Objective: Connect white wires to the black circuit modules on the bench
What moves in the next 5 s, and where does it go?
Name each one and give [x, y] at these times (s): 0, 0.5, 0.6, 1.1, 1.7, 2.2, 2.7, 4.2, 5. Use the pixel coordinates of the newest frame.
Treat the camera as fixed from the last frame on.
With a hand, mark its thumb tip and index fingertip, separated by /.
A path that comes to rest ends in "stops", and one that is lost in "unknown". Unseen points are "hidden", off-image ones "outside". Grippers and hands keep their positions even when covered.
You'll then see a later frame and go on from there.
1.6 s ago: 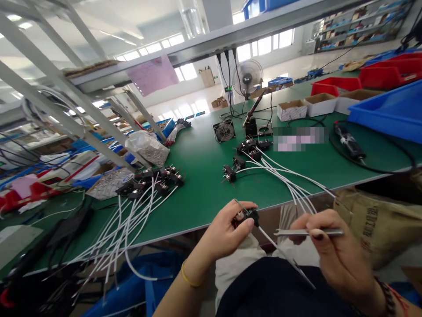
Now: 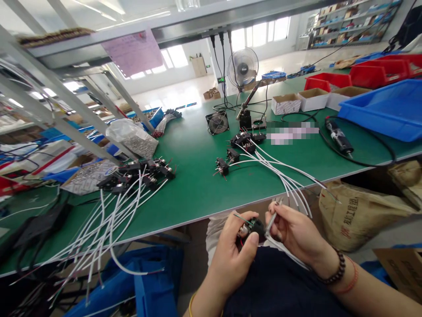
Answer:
small flat metal wrench: [272, 219] [274, 221] [274, 218] [276, 222] [283, 239] [294, 230] [281, 242] [294, 221] [288, 225]
right hand: [276, 199]/[274, 217] [277, 203]/[274, 219] [279, 199]/[276, 216] [279, 207]/[275, 221] [284, 234]/[276, 239] [298, 224]/[290, 232] [281, 249]/[274, 250] [297, 211]/[289, 224] [291, 214]/[282, 229]

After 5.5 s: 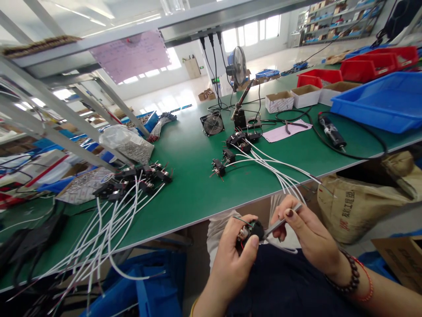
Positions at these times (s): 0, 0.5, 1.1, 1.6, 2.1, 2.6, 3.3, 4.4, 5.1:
small flat metal wrench: [282, 221] [283, 222] [283, 223] [317, 220] [316, 211] [311, 210] [277, 226] [283, 235] [270, 226]
black circuit module with white wire: [251, 233] [250, 234] [249, 236] [236, 230] [157, 188] stops
black circuit module with white wire: [218, 168] [218, 168] [218, 168] [218, 168] [218, 168] [225, 190] [250, 239] [249, 234] [252, 237]
left hand: [256, 235]/[257, 220] [256, 236]/[257, 221] [255, 236]/[257, 222] [241, 228]/[234, 209] [196, 165]/[192, 160] [232, 193]/[235, 184] [254, 246]/[258, 223] [253, 240]/[254, 222] [255, 241]/[257, 223]
right hand: [284, 208]/[279, 225] [285, 212]/[280, 227] [286, 212]/[280, 229] [315, 207]/[309, 218] [316, 202]/[310, 212] [314, 202]/[304, 216] [272, 216]/[270, 230] [280, 227]/[276, 235] [273, 207]/[272, 223]

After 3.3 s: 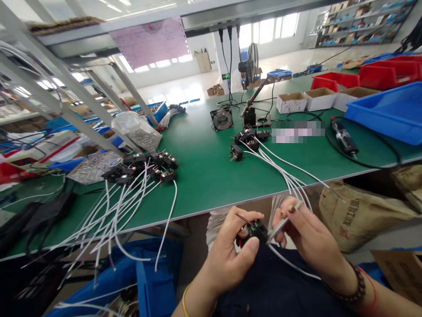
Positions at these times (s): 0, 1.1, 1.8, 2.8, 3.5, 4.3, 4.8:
small flat metal wrench: [284, 223] [290, 231] [275, 223] [291, 217] [286, 220] [299, 221] [288, 226]
left hand: [259, 240]/[263, 219] [257, 234]/[259, 218] [259, 235]/[261, 219] [256, 230]/[259, 217] [260, 236]/[263, 221] [255, 230]/[257, 218] [257, 233]/[258, 219]
right hand: [280, 213]/[276, 226] [288, 223]/[281, 231] [280, 204]/[277, 220] [296, 203]/[288, 217] [292, 204]/[284, 221] [304, 214]/[294, 226] [289, 220]/[282, 232]

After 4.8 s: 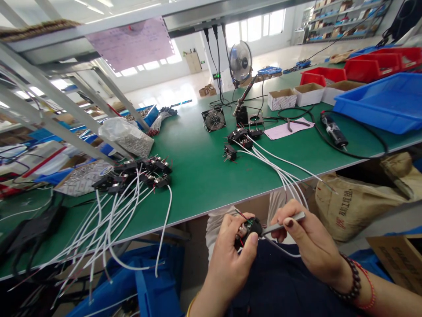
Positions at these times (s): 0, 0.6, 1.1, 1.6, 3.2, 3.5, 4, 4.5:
small flat metal wrench: [284, 224] [284, 223] [285, 225] [283, 223] hidden [294, 220] [276, 227] [278, 213]
black circuit module with white wire: [249, 231] [250, 232] [250, 233] [249, 233] [169, 173] stops
black circuit module with white wire: [230, 153] [230, 153] [230, 153] [230, 153] [220, 155] [229, 213] [236, 226] [237, 230]
left hand: [254, 233]/[255, 218] [255, 234]/[256, 220] [253, 234]/[255, 220] [254, 233]/[255, 220] [228, 159]/[227, 149] [235, 212]/[240, 198] [245, 227]/[245, 210] [245, 231]/[247, 212]

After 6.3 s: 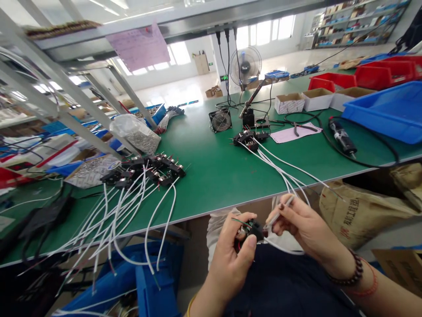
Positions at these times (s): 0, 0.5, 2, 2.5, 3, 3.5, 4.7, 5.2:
small flat metal wrench: [279, 214] [275, 220] [286, 224] [283, 222] [284, 221] [285, 222] [288, 229] [288, 230]
left hand: [253, 234]/[255, 217] [255, 236]/[257, 218] [253, 232]/[252, 216] [253, 236]/[254, 218] [257, 239]/[260, 222] stops
right hand: [278, 205]/[280, 210] [275, 210]/[278, 215] [284, 223]/[284, 223] [279, 222]/[281, 224] [285, 212]/[282, 221] [286, 207]/[284, 220] [287, 221]/[285, 235] [291, 224]/[287, 238]

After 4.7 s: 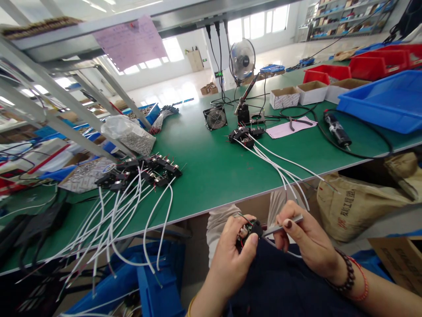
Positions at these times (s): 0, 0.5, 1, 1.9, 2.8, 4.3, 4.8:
small flat metal wrench: [283, 225] [283, 226] [283, 224] [283, 225] [284, 227] [286, 225] [300, 223]
black circuit module with white wire: [250, 232] [250, 233] [250, 233] [248, 234] [247, 237] [165, 174] [165, 174]
left hand: [254, 233]/[257, 222] [254, 233]/[256, 222] [254, 233]/[256, 222] [252, 232]/[255, 221] [253, 234]/[255, 222] [208, 157]/[205, 149] [232, 140]/[232, 138]

